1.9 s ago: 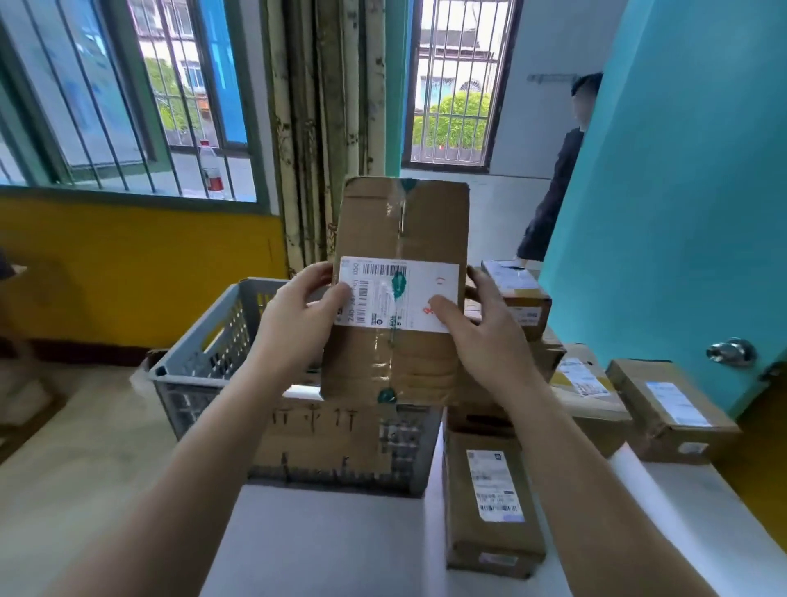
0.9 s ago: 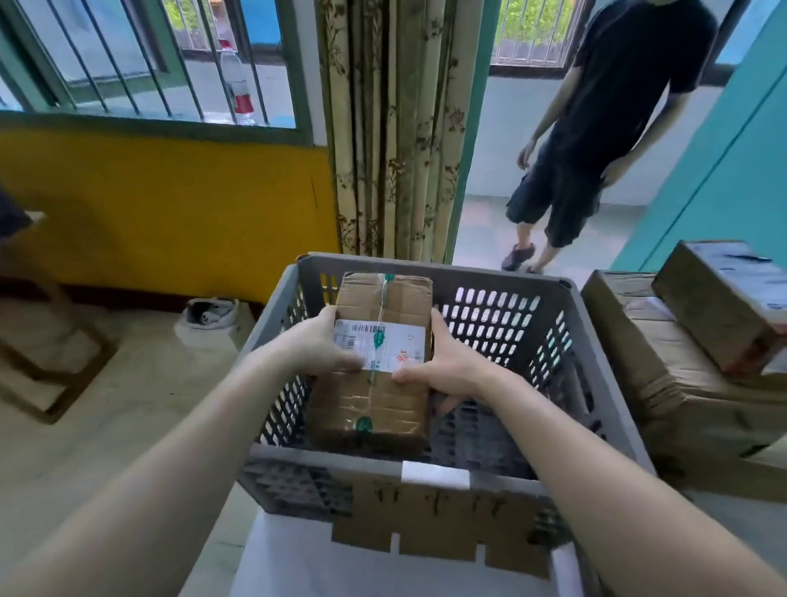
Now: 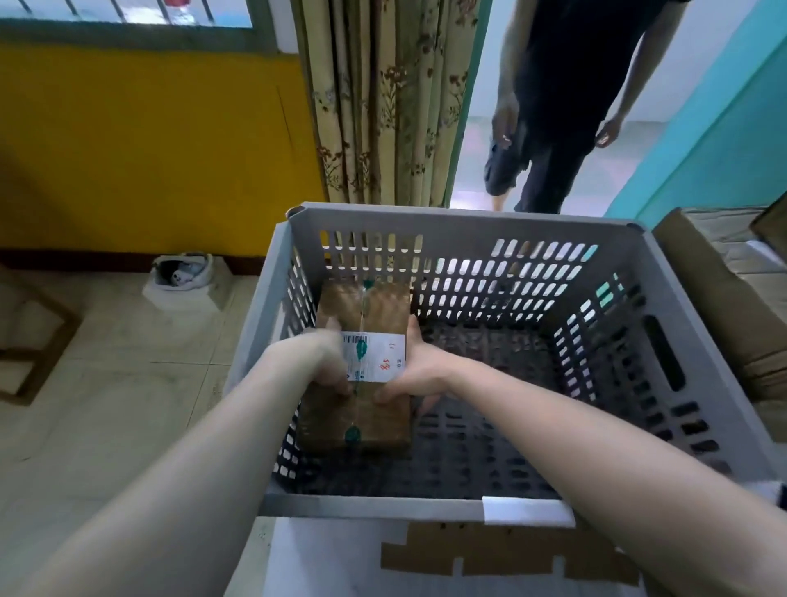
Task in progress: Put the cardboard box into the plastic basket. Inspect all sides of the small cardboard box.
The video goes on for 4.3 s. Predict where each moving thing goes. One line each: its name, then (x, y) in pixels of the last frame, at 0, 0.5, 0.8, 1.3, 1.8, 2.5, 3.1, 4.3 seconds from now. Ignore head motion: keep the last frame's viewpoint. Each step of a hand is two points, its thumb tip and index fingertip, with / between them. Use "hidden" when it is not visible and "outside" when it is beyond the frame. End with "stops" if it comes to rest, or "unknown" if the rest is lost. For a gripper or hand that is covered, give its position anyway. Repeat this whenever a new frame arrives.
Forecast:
cardboard box with green-printed tape: (359, 366) (358, 368) (357, 370) (355, 342) stops
small cardboard box with 9988 sticker: (693, 532) (693, 532) (693, 532) (693, 532) (693, 532) (684, 528) (741, 549) outside
left hand: (350, 390)/(332, 314) (345, 384)/(328, 321) (361, 340)/(340, 313) (628, 313)/(590, 291) outside outside/(697, 550) outside/(765, 584) outside
right hand: (378, 401)/(423, 308) (374, 398)/(413, 308) (389, 361)/(421, 301) (690, 396)/(688, 324) outside outside outside outside

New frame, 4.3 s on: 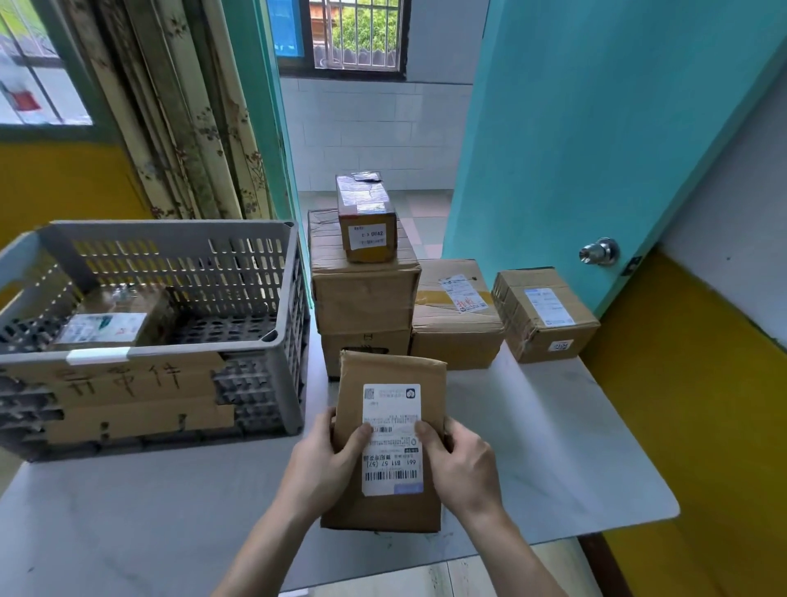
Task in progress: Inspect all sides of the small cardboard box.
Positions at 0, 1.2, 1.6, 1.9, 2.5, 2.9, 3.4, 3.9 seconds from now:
small cardboard box with 9988 sticker: (387, 441) (387, 436) (396, 422) (399, 413) (398, 423) (402, 420) (398, 396) (396, 404)
left hand: (368, 419)/(354, 413) (356, 371)/(355, 382) (367, 389)/(359, 381) (371, 396)/(369, 381) (372, 382)/(361, 372) (379, 390)/(366, 367) (367, 397)/(358, 367) (369, 386)/(355, 372)
right hand: (421, 420)/(419, 424) (423, 398)/(423, 399) (438, 397)/(439, 406) (440, 388)/(435, 406) (436, 391)/(431, 405) (444, 382)/(461, 441) (438, 405)/(432, 417) (437, 404)/(438, 431)

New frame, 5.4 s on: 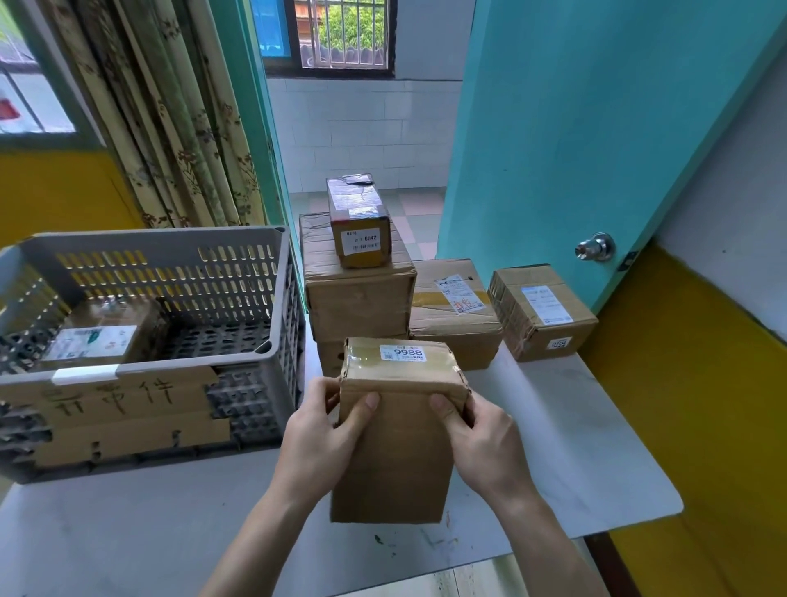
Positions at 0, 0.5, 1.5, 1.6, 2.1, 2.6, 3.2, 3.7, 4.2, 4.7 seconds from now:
small cardboard box with 9988 sticker: (397, 428) (391, 414) (392, 416) (395, 417) (400, 397) (403, 392) (392, 389) (402, 387) (399, 391) (403, 408)
left hand: (373, 392)/(354, 391) (358, 380)/(354, 369) (359, 373)/(346, 364) (362, 379)/(348, 365) (356, 397)/(353, 375) (368, 397)/(361, 383) (356, 395)/(342, 383) (401, 399)/(391, 379) (390, 410)/(381, 386) (384, 385)/(370, 376)
right hand: (435, 394)/(433, 395) (439, 394)/(440, 414) (432, 383)/(428, 410) (436, 375)/(432, 406) (445, 380)/(449, 402) (435, 388)/(445, 425) (427, 392)/(432, 377) (435, 395)/(447, 355) (434, 389)/(423, 378) (431, 384)/(426, 409)

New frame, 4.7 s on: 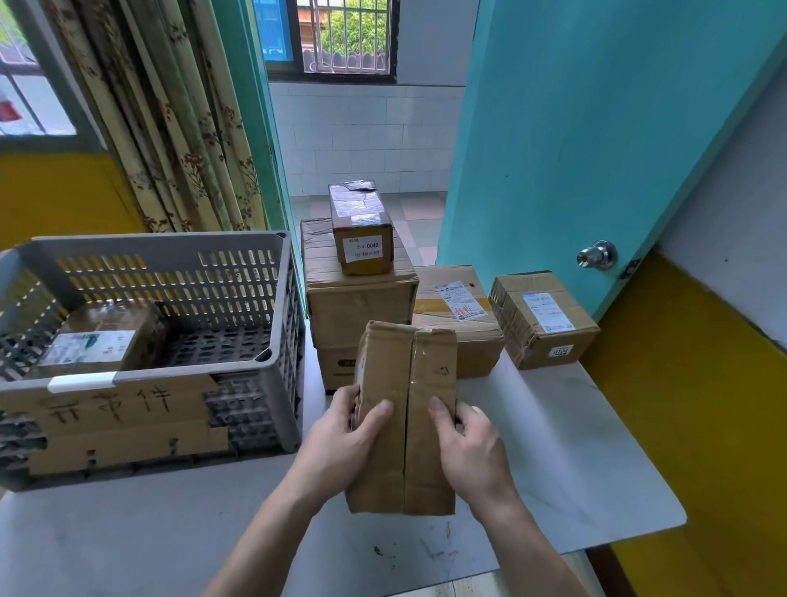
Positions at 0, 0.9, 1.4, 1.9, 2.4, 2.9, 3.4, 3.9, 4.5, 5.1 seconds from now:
small cardboard box with 9988 sticker: (405, 418) (399, 439) (402, 441) (397, 416) (403, 411) (403, 417) (400, 400) (395, 398) (399, 420) (390, 422)
left hand: (386, 395)/(372, 386) (386, 393)/(368, 362) (386, 388)/(375, 395) (384, 389)/(378, 375) (385, 386)/(370, 374) (387, 376)/(386, 372) (390, 388)/(371, 368) (385, 386)/(366, 363) (383, 371)/(362, 374) (368, 352)/(363, 369)
right hand: (434, 395)/(429, 420) (430, 379)/(422, 384) (433, 383)/(436, 418) (438, 377)/(429, 402) (422, 385)/(426, 377) (418, 392)/(425, 379) (432, 394)/(440, 382) (421, 391)/(417, 387) (415, 384)/(412, 369) (410, 391)/(414, 374)

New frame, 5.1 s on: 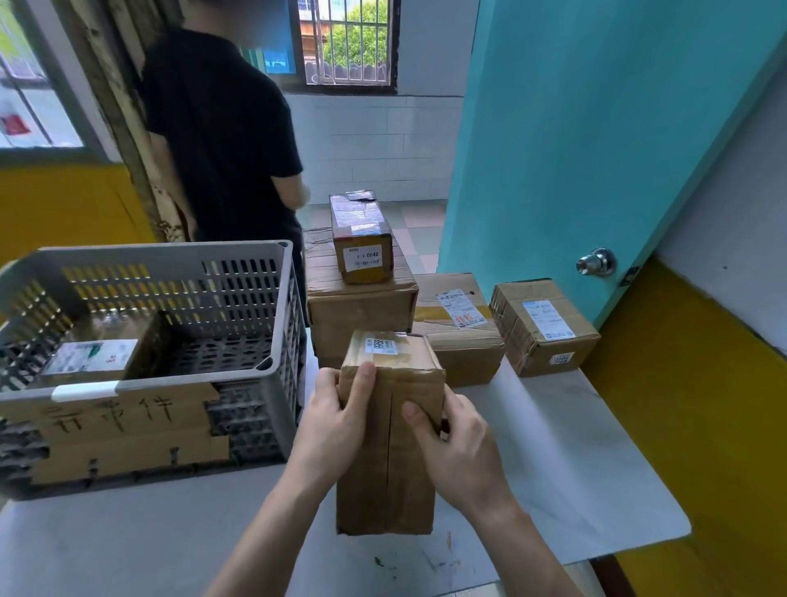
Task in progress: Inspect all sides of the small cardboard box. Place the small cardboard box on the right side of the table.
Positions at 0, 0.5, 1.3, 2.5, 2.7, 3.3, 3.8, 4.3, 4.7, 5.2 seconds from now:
small cardboard box with 9988 sticker: (390, 431) (398, 428) (404, 409) (410, 407) (424, 386) (513, 374) (604, 369) (606, 391) (599, 399) (600, 404)
left hand: (367, 361)/(363, 377) (370, 368)/(363, 388) (382, 396)/(371, 391) (406, 445)/(405, 391) (389, 413)/(392, 385) (487, 416)/(472, 365) (586, 385)/(572, 371) (607, 409)/(591, 397) (610, 424)/(593, 404) (604, 422)/(582, 406)
right hand: (409, 400)/(413, 382) (421, 397)/(418, 392) (426, 405)/(426, 399) (430, 392)/(462, 397) (474, 392)/(478, 374) (590, 397)/(561, 371) (661, 376)/(645, 369) (657, 400)/(645, 398) (644, 417)/(633, 411) (645, 411)/(635, 409)

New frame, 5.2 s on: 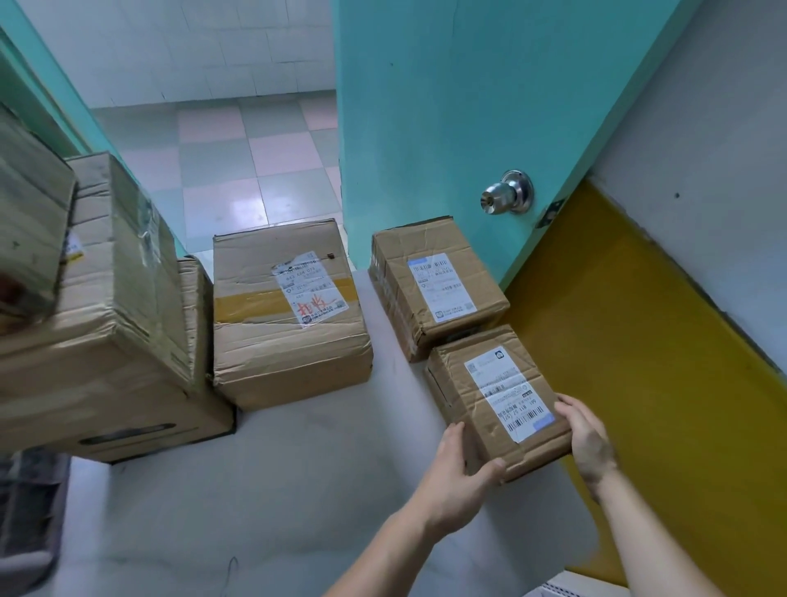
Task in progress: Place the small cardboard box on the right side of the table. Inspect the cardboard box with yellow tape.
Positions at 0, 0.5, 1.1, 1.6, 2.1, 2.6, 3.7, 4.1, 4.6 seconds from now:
narrow cardboard box with yellow tape: (30, 222) (30, 222) (30, 222) (30, 222) outside outside outside outside outside
left hand: (500, 458)/(477, 419) (394, 408)/(388, 392) outside/(3, 405) outside outside unknown
right hand: (557, 405)/(546, 399) (538, 334)/(527, 334) (304, 281)/(304, 281) outside outside unknown

